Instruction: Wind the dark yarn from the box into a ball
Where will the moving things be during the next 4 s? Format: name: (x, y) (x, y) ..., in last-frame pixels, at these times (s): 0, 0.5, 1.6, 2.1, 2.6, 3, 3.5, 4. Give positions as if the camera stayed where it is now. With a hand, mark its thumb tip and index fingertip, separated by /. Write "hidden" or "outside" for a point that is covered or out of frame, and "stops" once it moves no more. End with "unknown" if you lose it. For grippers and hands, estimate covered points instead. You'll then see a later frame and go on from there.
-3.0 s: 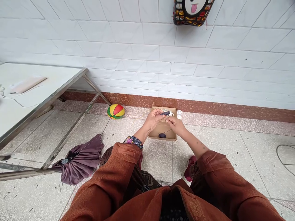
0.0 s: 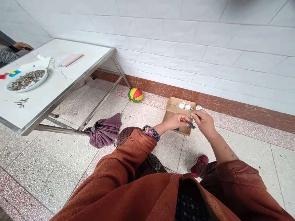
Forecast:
small dark yarn bundle: (190, 124) (188, 112) (191, 123) (184, 115) (188, 113) (186, 118) (186, 110) (191, 121)
left hand: (191, 127)/(189, 123) (190, 112)/(185, 111) (190, 124)/(188, 121) (184, 117)/(183, 114) (187, 115)/(184, 112) (186, 120)/(184, 117) (185, 112)/(185, 108) (190, 124)/(192, 115)
right hand: (192, 114)/(190, 116) (185, 119)/(184, 121) (192, 115)/(192, 117) (185, 120)/(184, 121) (186, 117)/(184, 119) (190, 115)/(188, 116) (181, 121)/(179, 123) (198, 113)/(196, 114)

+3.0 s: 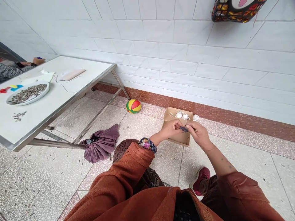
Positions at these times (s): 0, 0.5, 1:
small dark yarn bundle: (184, 129) (183, 121) (188, 132)
left hand: (184, 131)/(182, 128) (182, 124)/(182, 120) (188, 135)/(189, 126)
right hand: (187, 127)/(185, 127) (179, 132)/(177, 134) (194, 124)/(193, 125)

